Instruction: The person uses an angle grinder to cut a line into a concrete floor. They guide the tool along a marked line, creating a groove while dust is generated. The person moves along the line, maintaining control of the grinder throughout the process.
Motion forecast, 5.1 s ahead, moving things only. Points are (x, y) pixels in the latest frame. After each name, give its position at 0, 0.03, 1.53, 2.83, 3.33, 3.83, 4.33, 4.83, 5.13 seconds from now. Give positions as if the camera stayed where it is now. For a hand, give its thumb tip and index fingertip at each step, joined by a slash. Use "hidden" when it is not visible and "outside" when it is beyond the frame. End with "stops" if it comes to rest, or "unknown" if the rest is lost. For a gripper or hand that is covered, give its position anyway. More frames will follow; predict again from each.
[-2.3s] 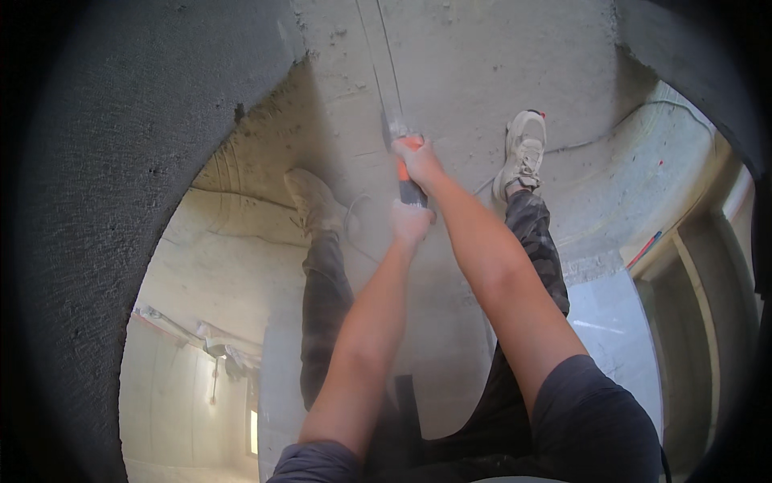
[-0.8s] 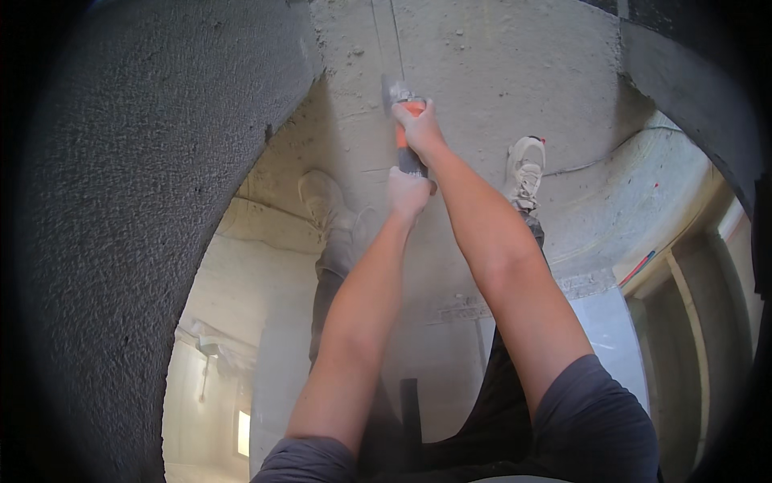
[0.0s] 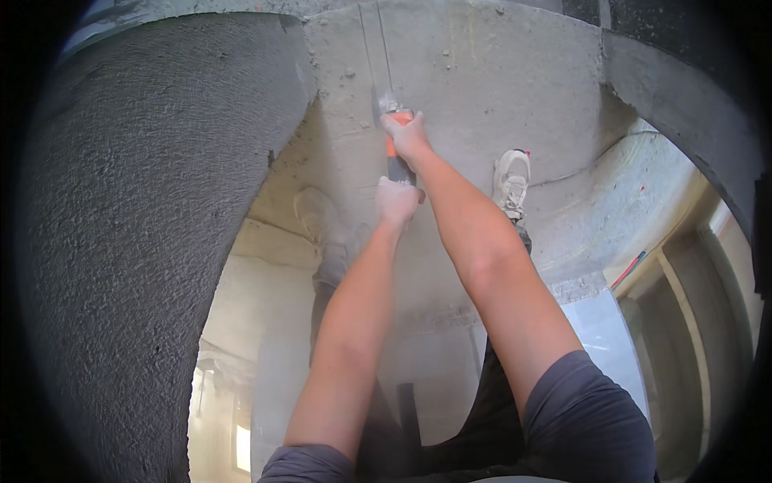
orange and black angle grinder: (396, 146) (396, 147) (402, 191) (397, 136) (394, 131) (394, 123) (389, 123) (387, 115) (391, 132)
left hand: (417, 192)/(409, 192) (418, 194)/(408, 192) (421, 235)/(406, 229) (421, 186)/(406, 180) (418, 181)/(404, 174) (420, 173)/(408, 165) (413, 169)/(406, 167) (412, 162)/(403, 154) (416, 182)/(408, 178)
right hand: (381, 117)/(419, 115) (381, 117)/(420, 115) (391, 167)/(406, 169) (384, 104)/(393, 110) (379, 102)/(394, 107) (378, 94)/(397, 97) (374, 93)/(402, 97) (369, 85)/(392, 89) (373, 105)/(386, 107)

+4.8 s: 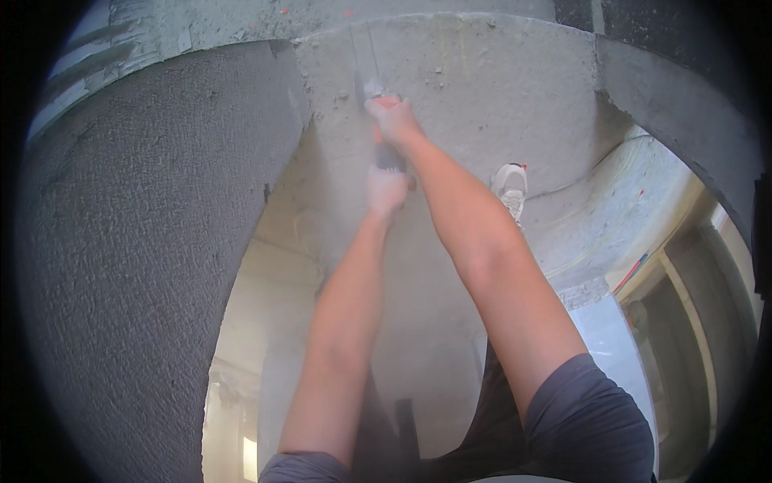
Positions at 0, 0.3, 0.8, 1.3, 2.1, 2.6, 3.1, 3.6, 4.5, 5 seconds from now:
orange and black angle grinder: (384, 135) (388, 152) (395, 183) (397, 198) (380, 131) (380, 126) (378, 122) (379, 114) (374, 107) (372, 80)
left hand: (408, 182)/(400, 174) (414, 202)/(405, 198) (419, 231)/(408, 226) (417, 241)/(409, 242) (407, 175)/(400, 180) (406, 169)/(401, 172) (405, 161)/(398, 163) (403, 153)/(399, 161) (401, 151)/(395, 153) (400, 116)/(392, 125)
right hand: (364, 105)/(388, 108) (369, 126)/(382, 126) (381, 157)/(405, 155) (385, 172)/(406, 174) (367, 102)/(403, 93) (366, 97)/(404, 88) (364, 90)/(402, 78) (368, 86)/(420, 91) (362, 81)/(376, 89) (355, 52)/(369, 61)

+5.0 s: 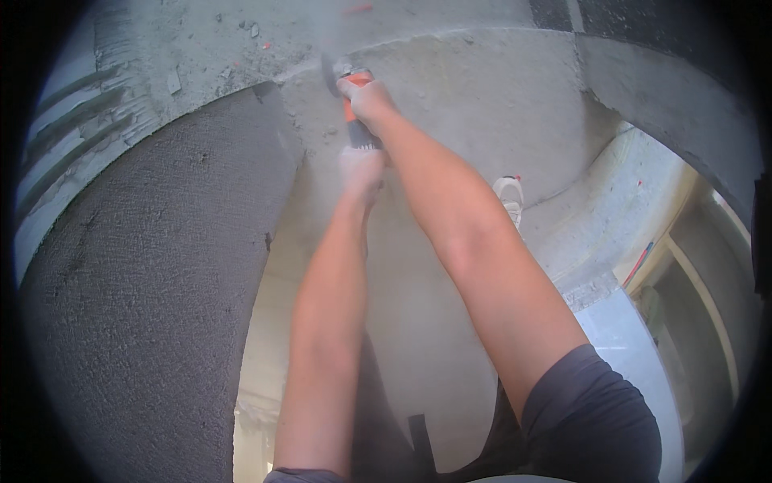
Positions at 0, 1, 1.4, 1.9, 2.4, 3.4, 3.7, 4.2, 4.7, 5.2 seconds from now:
orange and black angle grinder: (356, 111) (388, 208) (456, 221) (473, 185) (453, 148) (452, 140) (451, 124) (447, 112) (442, 108) (442, 108)
left hand: (387, 145)/(380, 155) (417, 243)/(409, 248) (478, 281)/(456, 273) (495, 242)/(475, 236) (483, 196)/(462, 194) (484, 186)/(459, 183) (484, 172)/(457, 169) (480, 161)/(453, 158) (476, 155)/(452, 152) (475, 156)/(454, 152)
right hand: (336, 84)/(351, 90) (374, 185)/(383, 183) (448, 192)/(454, 187) (462, 155)/(466, 158) (438, 121)/(445, 127) (436, 111)/(444, 114) (433, 96)/(442, 101) (430, 83)/(439, 88) (422, 76)/(438, 81) (420, 78)/(434, 82)

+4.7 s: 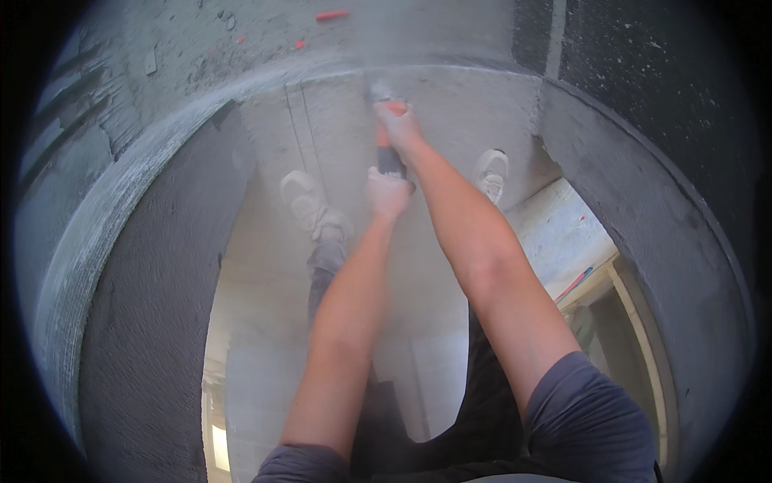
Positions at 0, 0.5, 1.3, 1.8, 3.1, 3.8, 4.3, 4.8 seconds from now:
orange and black angle grinder: (387, 135) (387, 135) (387, 132) (390, 129) (390, 183) (389, 179) (388, 175) (385, 153)
left hand: (408, 185)/(389, 177) (406, 186)/(391, 177) (409, 183)/(397, 173) (411, 178)/(402, 159) (410, 230)/(394, 225) (410, 219)/(393, 219) (408, 212)/(396, 218) (402, 186)/(392, 196)
right hand: (373, 105)/(392, 105) (371, 105)/(388, 105) (373, 102)/(381, 105) (379, 99)/(382, 102) (383, 159)/(385, 158) (380, 155)/(397, 152) (379, 148)/(392, 148) (376, 128)/(392, 126)

